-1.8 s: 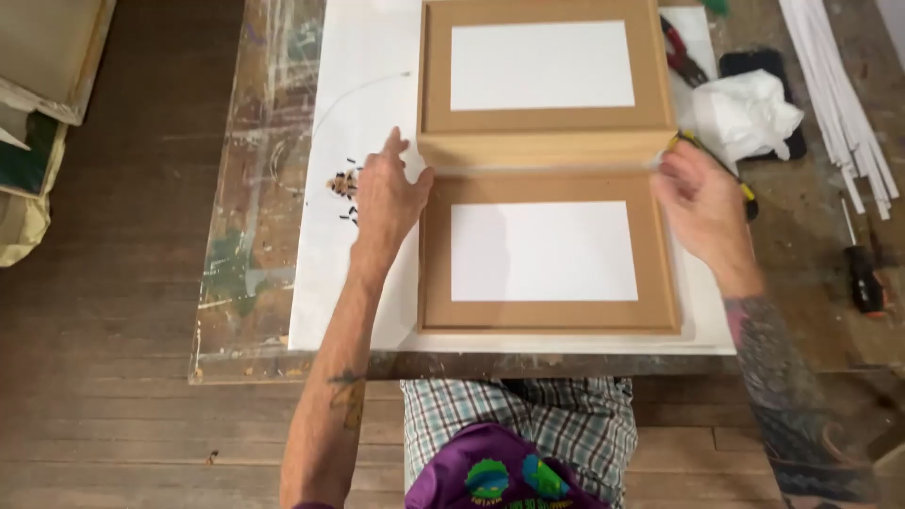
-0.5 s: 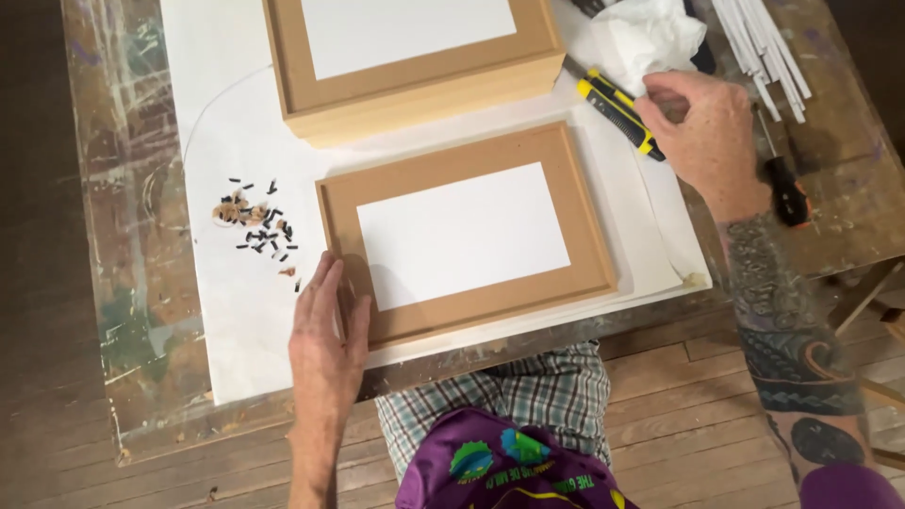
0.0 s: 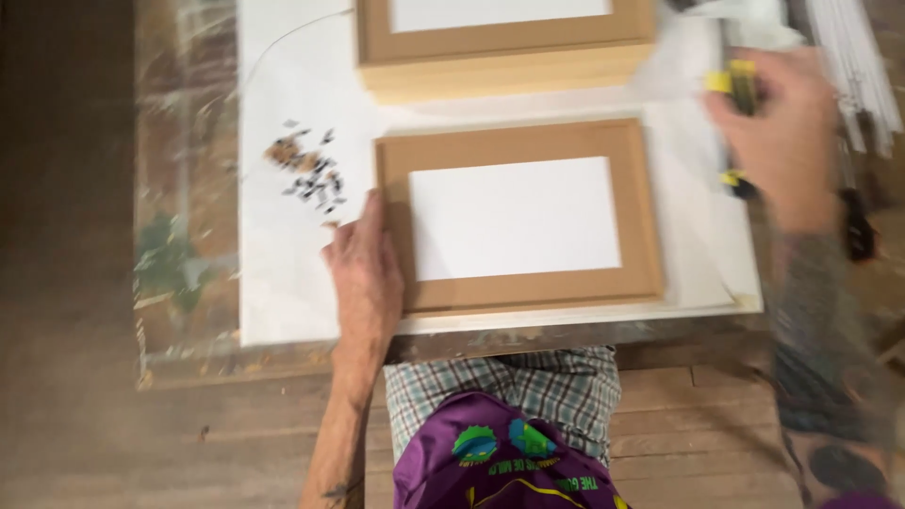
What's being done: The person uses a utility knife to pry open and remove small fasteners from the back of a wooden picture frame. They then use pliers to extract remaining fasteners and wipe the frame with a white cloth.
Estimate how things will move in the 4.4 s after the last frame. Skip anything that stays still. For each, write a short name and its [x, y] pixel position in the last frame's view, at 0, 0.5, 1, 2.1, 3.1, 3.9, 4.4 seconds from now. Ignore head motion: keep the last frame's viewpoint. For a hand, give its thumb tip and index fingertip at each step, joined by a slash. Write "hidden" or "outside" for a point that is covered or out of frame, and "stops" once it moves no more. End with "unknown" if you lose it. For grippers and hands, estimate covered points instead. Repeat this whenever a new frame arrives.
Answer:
yellow and black utility knife: [735, 120] [557, 180] [515, 163] [513, 159] [520, 158] [518, 156] [513, 160]
left hand: [381, 240]/[377, 198] [470, 191]/[408, 129] [480, 176]/[427, 145] [482, 176]/[424, 146] [480, 174]/[426, 147] [475, 169]/[425, 148] [470, 174]/[425, 148]
right hand: [715, 98]/[730, 60] [535, 180]/[500, 140] [506, 186]/[480, 162] [506, 183]/[480, 163] [506, 179]/[477, 157] stops

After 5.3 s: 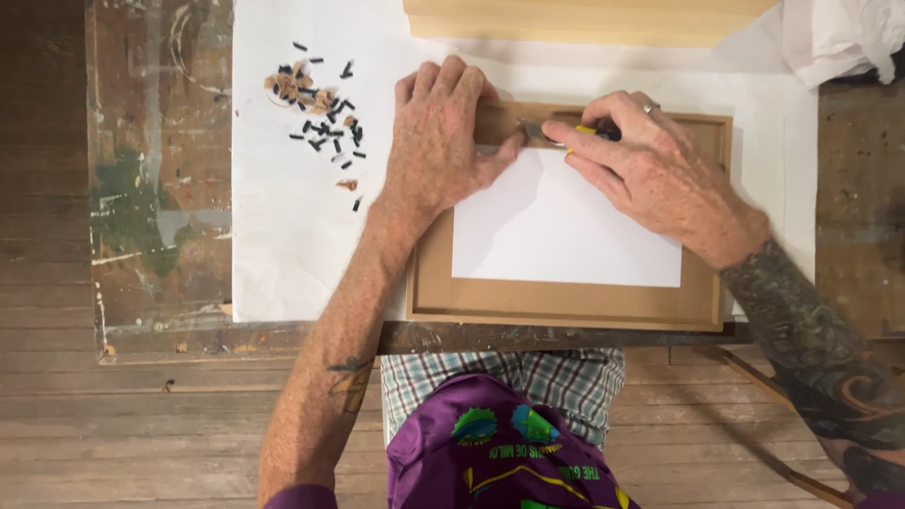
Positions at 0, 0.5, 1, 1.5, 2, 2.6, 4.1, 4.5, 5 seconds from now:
yellow and black utility knife: [611, 136] [621, 148] [623, 149] [631, 146] [612, 140] [618, 145] [789, 163] [797, 173] [785, 163]
left hand: [518, 138]/[484, 103] [499, 108]/[481, 104] [500, 108]/[480, 104] [522, 115]/[490, 109] [529, 151]/[499, 104] [552, 143]/[487, 105] [513, 101]/[528, 97] [635, 166]/[642, 122] [644, 192]/[642, 129]
right hand: [577, 153]/[551, 124] [583, 143]/[545, 121] [593, 135]/[548, 114] [597, 158]/[570, 126] [568, 152]/[541, 119] [552, 149]/[542, 120] [727, 159]/[740, 103] [754, 156]/[748, 109] [711, 162]/[702, 138]

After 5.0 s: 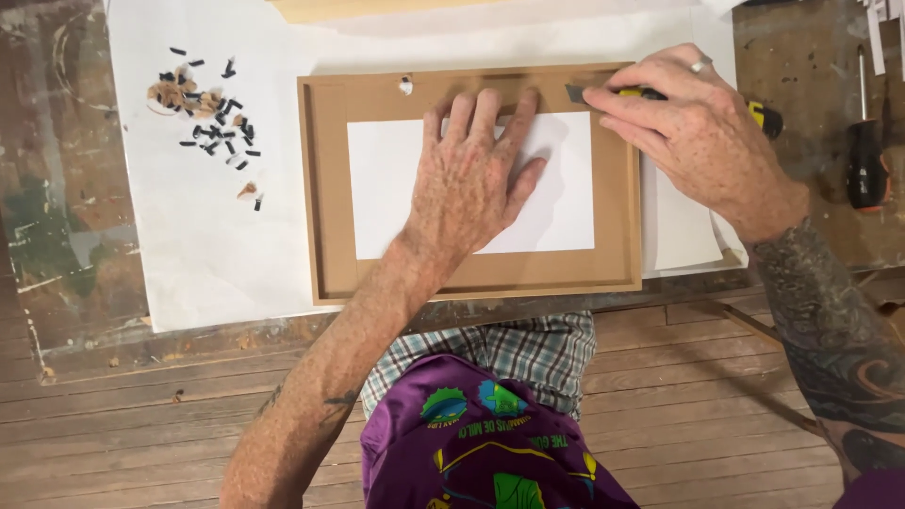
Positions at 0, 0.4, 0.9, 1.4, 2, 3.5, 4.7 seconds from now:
yellow and black utility knife: [673, 107] [648, 108] [651, 101] [656, 99] [661, 100] [657, 102] [654, 104]
left hand: [543, 156]/[527, 91] [558, 115]/[490, 72] [573, 102]/[487, 73] [576, 101]/[486, 76] [573, 102]/[482, 74] [573, 104]/[482, 66] [561, 106]/[521, 71]
right hand: [603, 117]/[588, 92] [583, 111]/[565, 94] [579, 103]/[562, 89] [570, 106]/[565, 86] [572, 91]/[568, 86] [571, 104]/[558, 86] [572, 111]/[564, 92]

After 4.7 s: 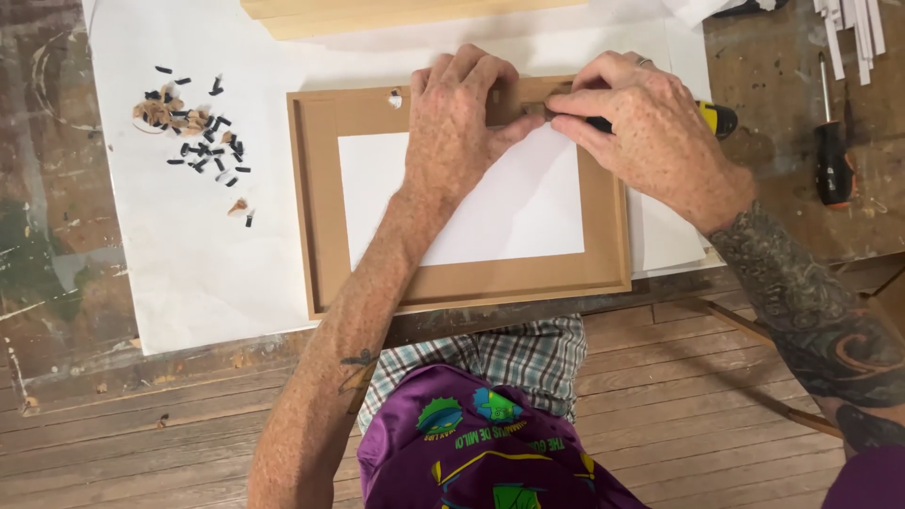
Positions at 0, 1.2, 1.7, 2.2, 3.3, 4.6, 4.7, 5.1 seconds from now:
yellow and black utility knife: [636, 115] [641, 129] [744, 180] [637, 110] outside [663, 265] [664, 221] [542, 131]
stack of wooden frames: [403, 13] [403, 13] [403, 13] [403, 13] outside outside stops
left hand: [548, 118]/[507, 86] [536, 106]/[513, 82] [493, 69]/[475, 17] [403, 414]/[400, 365] outside [405, 237]/[349, 179] [393, 231]/[335, 175] [458, 123]/[454, 152]
right hand: [559, 123]/[550, 105] [588, 118]/[579, 91] [712, 160]/[676, 192] [568, 121]/[572, 58] outside [583, 278]/[573, 226] [597, 234]/[599, 190] [503, 157]/[469, 75]

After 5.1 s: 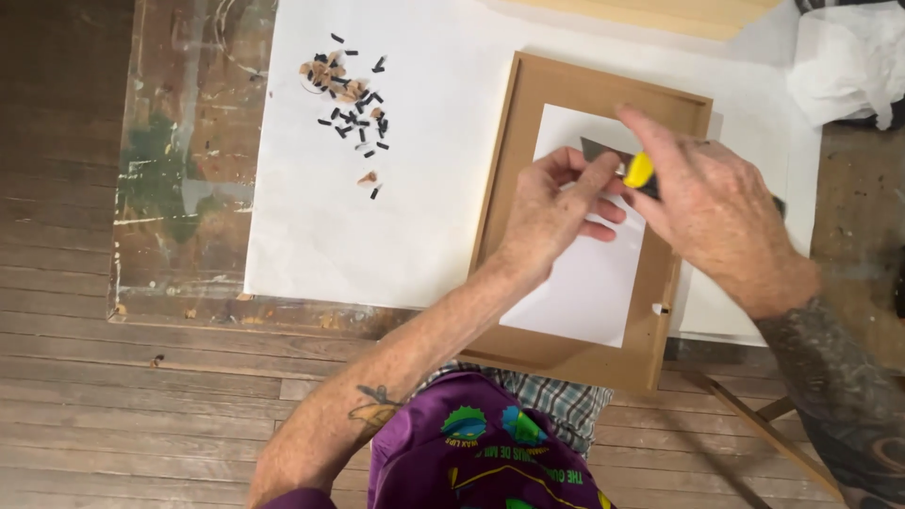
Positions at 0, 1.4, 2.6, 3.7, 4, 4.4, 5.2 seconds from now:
yellow and black utility knife: [676, 181] [640, 119] [642, 118] [651, 104] [739, 131] [752, 133] [748, 162]
left hand: [615, 154]/[595, 179] [585, 101]/[522, 64] [585, 101]/[527, 64] [582, 101]/[526, 66] [562, 80]/[542, 67] [564, 72]/[536, 65] [640, 146]/[619, 122]
right hand: [623, 195]/[625, 114] [610, 121]/[582, 91] [615, 121]/[588, 89] [611, 99]/[585, 80] [700, 125]/[696, 79] [712, 126]/[727, 60] [710, 156]/[701, 111]

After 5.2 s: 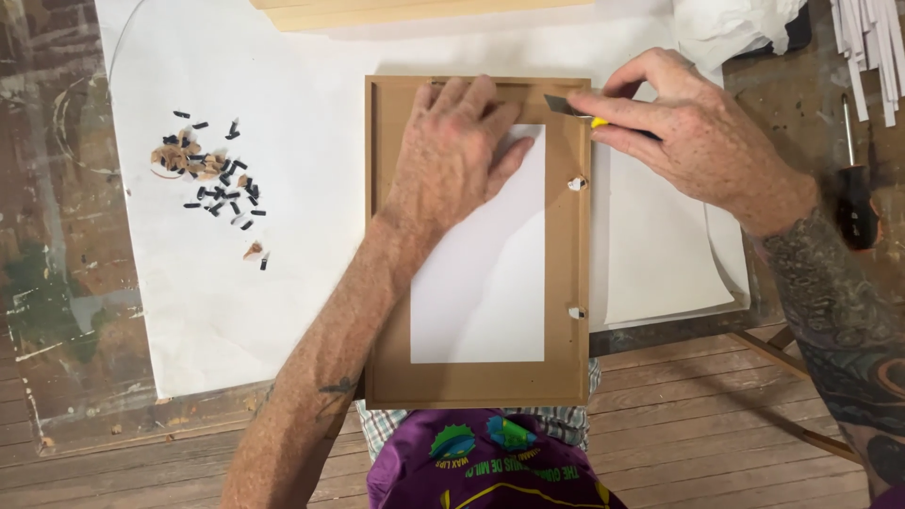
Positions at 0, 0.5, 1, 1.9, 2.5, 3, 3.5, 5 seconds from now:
wooden picture frame: [478, 243] [478, 243] [478, 243] [478, 243] [478, 243] [478, 243] [480, 264] [467, 214]
yellow and black utility knife: [639, 133] [614, 129] [622, 111] [625, 121] [695, 138] [726, 179] [568, 101] [490, 132]
left hand: [529, 139]/[501, 118] [548, 119]/[479, 84] [540, 109]/[476, 83] [550, 119]/[476, 85] [518, 79]/[502, 93] [457, 200]/[444, 172] [485, 484]/[449, 392] [427, 148]/[362, 97]
right hand: [602, 133]/[575, 91] [578, 128]/[546, 97] [558, 105]/[536, 85] [580, 105]/[543, 96] [658, 130]/[651, 94] [667, 188]/[659, 149] [501, 112]/[527, 110] [450, 150]/[421, 121]

